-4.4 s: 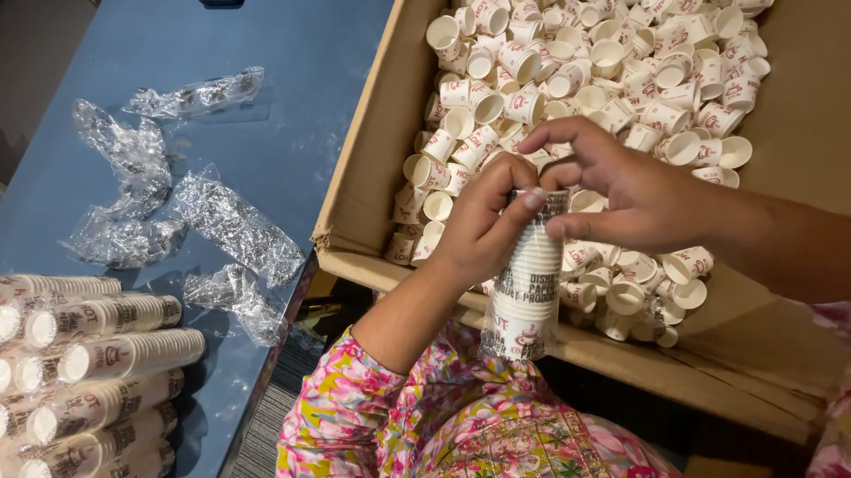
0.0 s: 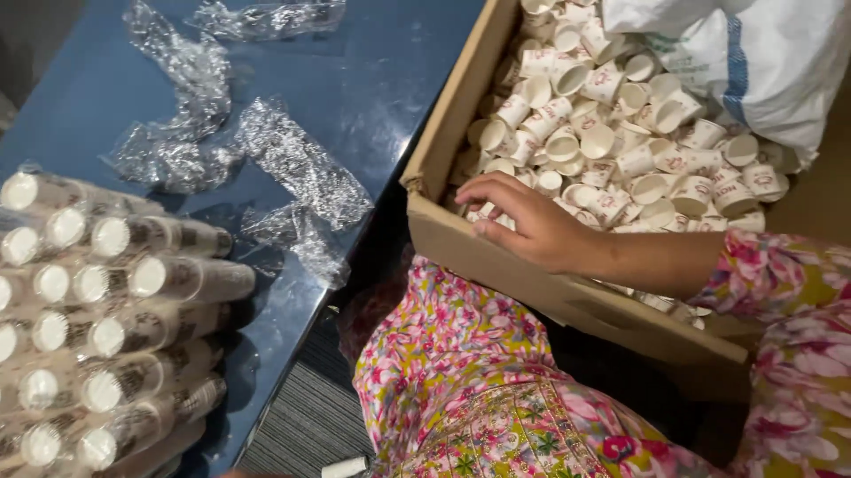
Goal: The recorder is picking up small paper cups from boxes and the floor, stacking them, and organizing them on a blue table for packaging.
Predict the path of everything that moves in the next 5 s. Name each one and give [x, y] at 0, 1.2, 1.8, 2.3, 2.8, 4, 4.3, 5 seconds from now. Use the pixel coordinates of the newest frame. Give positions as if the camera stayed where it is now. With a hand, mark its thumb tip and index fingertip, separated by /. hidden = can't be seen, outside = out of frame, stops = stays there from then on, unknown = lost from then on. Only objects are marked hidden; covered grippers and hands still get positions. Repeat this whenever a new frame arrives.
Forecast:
stack of nested paper cups: hidden [489, 156] [489, 154] [501, 172] [493, 172] [498, 170] [487, 162] [479, 165]
left hand: outside/[227, 443] [514, 178]/[488, 124] [503, 179]/[471, 107] [510, 195]/[486, 117] [512, 187]/[498, 142] [511, 196]/[488, 107] [499, 184]/[487, 140] [499, 185]/[471, 124]
right hand: [483, 229]/[464, 200] [510, 176]/[505, 160] [513, 188]/[511, 161] [521, 187]/[515, 153] [541, 142]/[533, 117] [537, 153]/[535, 145] [510, 167]/[507, 158] [526, 142]/[524, 132]

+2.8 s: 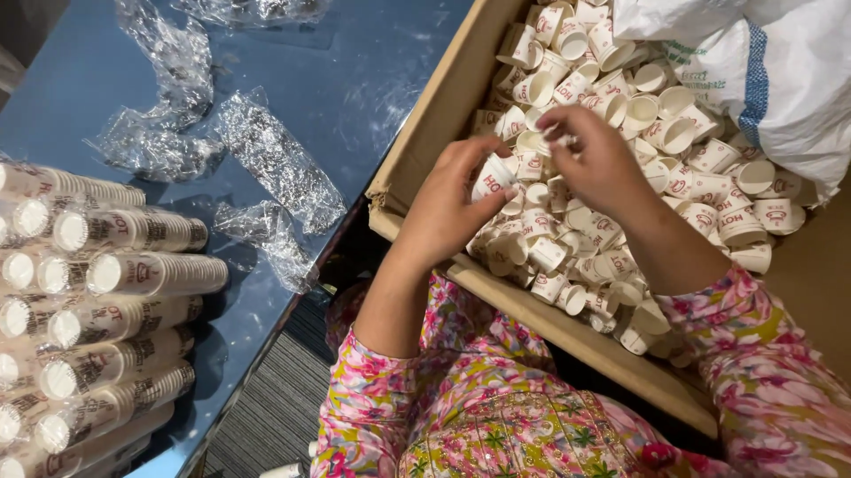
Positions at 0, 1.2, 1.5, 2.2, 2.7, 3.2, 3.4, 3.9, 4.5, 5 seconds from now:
stack of nested paper cups: [493, 179] [498, 177] [488, 168] [479, 170] [490, 164] [481, 168] [479, 164] [494, 177] [486, 169] [481, 168]
left hand: [511, 197]/[501, 148] [509, 206]/[492, 111] [498, 191]/[490, 145] [499, 192]/[474, 127] [502, 194]/[489, 123] [500, 189]/[482, 142] [504, 184]/[469, 119] [513, 201]/[500, 131] [505, 191]/[488, 136] [502, 191]/[479, 129]
right hand: [552, 149]/[545, 123] [541, 163]/[538, 156] [518, 172]/[515, 162] [535, 148]/[534, 138] [529, 152]/[519, 144] [513, 177]/[506, 169] [558, 135]/[560, 118] [531, 182]/[518, 172] [499, 221]/[500, 217] [515, 200]/[511, 173]

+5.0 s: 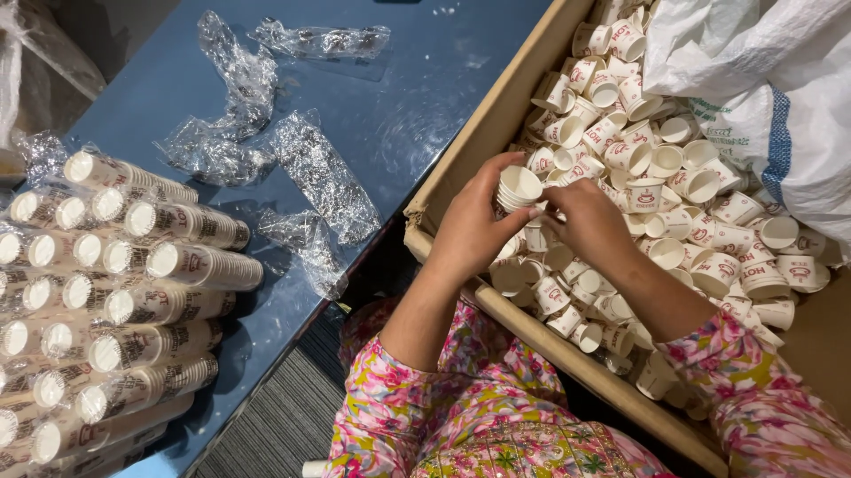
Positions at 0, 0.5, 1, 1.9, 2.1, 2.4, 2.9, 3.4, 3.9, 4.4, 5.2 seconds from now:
stack of nested paper cups: [517, 190] [526, 201] [518, 188] [524, 196] [528, 204] [533, 199] [529, 199] [529, 202] [547, 221] stops
small white paper cup: hidden hidden hidden [580, 161] [550, 178] hidden hidden hidden hidden hidden hidden
left hand: [535, 213]/[518, 155] [544, 230]/[526, 153] [532, 214]/[524, 159] [544, 217]/[528, 160] [549, 224]/[537, 152] [544, 222]/[543, 162] [544, 217]/[537, 170] [544, 229]/[527, 156] [567, 250]/[537, 194] [558, 244]/[552, 192] [551, 249]/[554, 199]
right hand: [544, 226]/[542, 200] [577, 194]/[573, 185] [564, 193]/[558, 176] [608, 167]/[612, 147] [570, 196]/[568, 183] [562, 210]/[545, 198] [569, 215]/[567, 196] [607, 167]/[610, 154] [576, 219]/[557, 178] [587, 217]/[572, 193] [588, 222]/[575, 201]

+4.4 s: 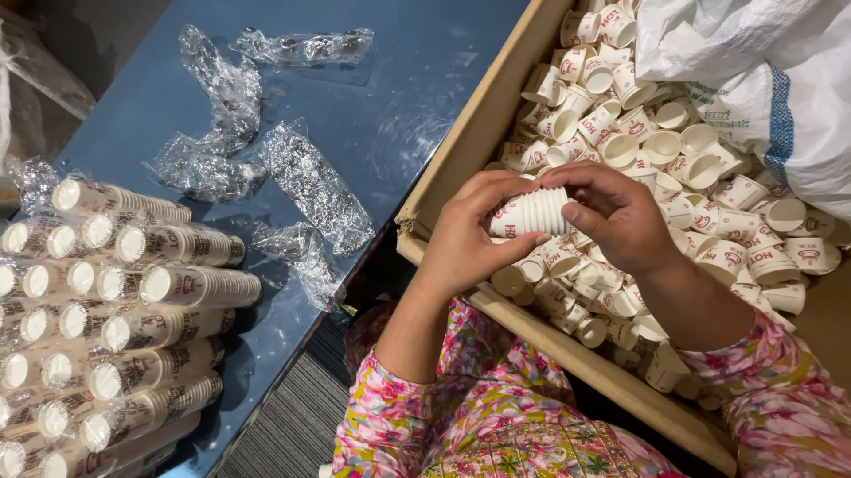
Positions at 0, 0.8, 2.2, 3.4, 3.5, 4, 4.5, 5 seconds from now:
stack of nested paper cups: [529, 214] [530, 219] [525, 222] [509, 194] [510, 197] [515, 197] [515, 193] [509, 188]
left hand: [540, 238]/[530, 186] [533, 244]/[533, 193] [541, 250]/[530, 191] [526, 209]/[509, 157] [526, 212]/[510, 157] [529, 225]/[520, 167] [527, 219]/[517, 152] [521, 210]/[509, 151]
right hand: [568, 208]/[552, 185] [569, 214]/[555, 193] [559, 246]/[553, 189] [532, 243]/[532, 240] [536, 244]/[534, 242] [581, 190]/[585, 164] [555, 209]/[527, 177] [508, 248]/[509, 240]

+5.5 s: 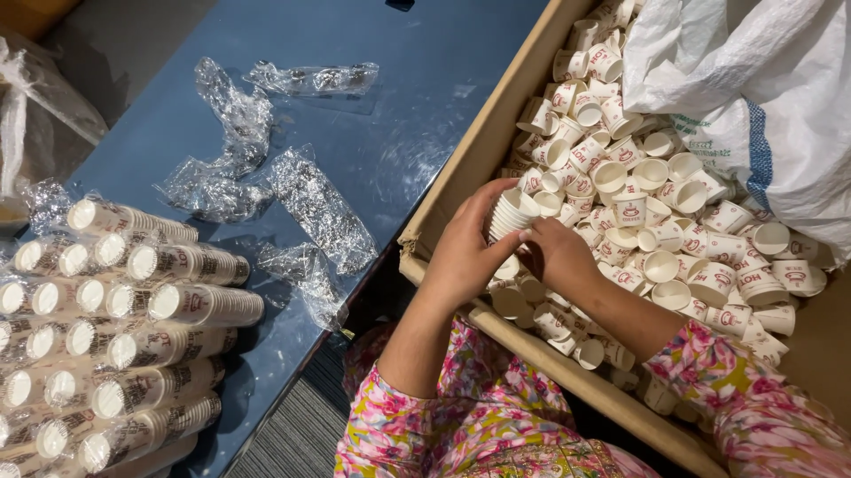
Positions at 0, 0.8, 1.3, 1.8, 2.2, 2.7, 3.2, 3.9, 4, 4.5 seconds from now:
stack of nested paper cups: [513, 216] [528, 235] [527, 233] [518, 225] [525, 228] [531, 230] stops
left hand: [527, 236]/[513, 181] [535, 259]/[536, 204] [537, 255]/[533, 201] [528, 251]/[513, 186] [543, 259]/[523, 198] [533, 253]/[525, 205] [526, 254]/[520, 213] [536, 255]/[523, 205] stops
right hand: [519, 249]/[524, 243] [537, 254]/[531, 238] [529, 249]/[539, 224] [608, 186]/[612, 174] [559, 221]/[545, 192] [553, 243]/[545, 197] [559, 240]/[550, 195] [554, 246]/[541, 195] stops

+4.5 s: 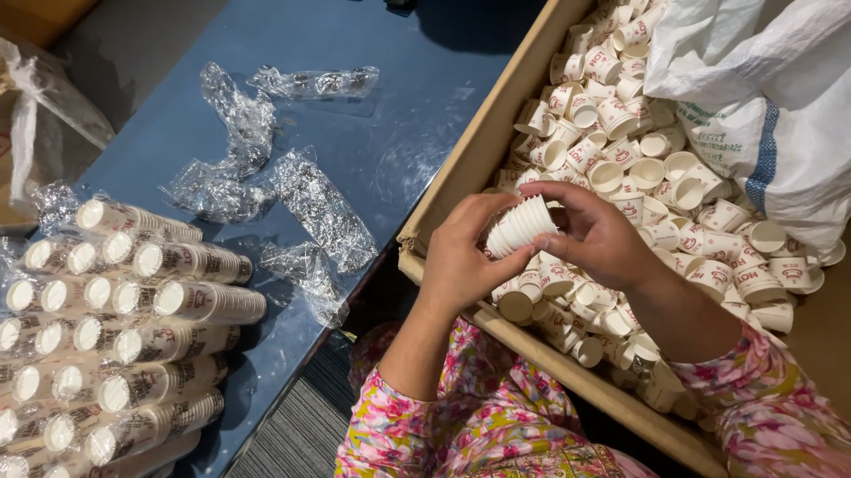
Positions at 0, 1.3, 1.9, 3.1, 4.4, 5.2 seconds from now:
stack of nested paper cups: [520, 227] [525, 235] [524, 227] [506, 205] [500, 200] [516, 202]
left hand: [531, 247]/[514, 197] [531, 257]/[517, 206] [539, 258]/[509, 190] [508, 236]/[502, 173] [513, 225]/[495, 169] [521, 229]/[512, 174]
right hand: [541, 242]/[526, 190] [547, 256]/[534, 199] [549, 237]/[527, 190] [521, 225]/[510, 209] [545, 182]/[547, 176] [565, 213]/[549, 192]

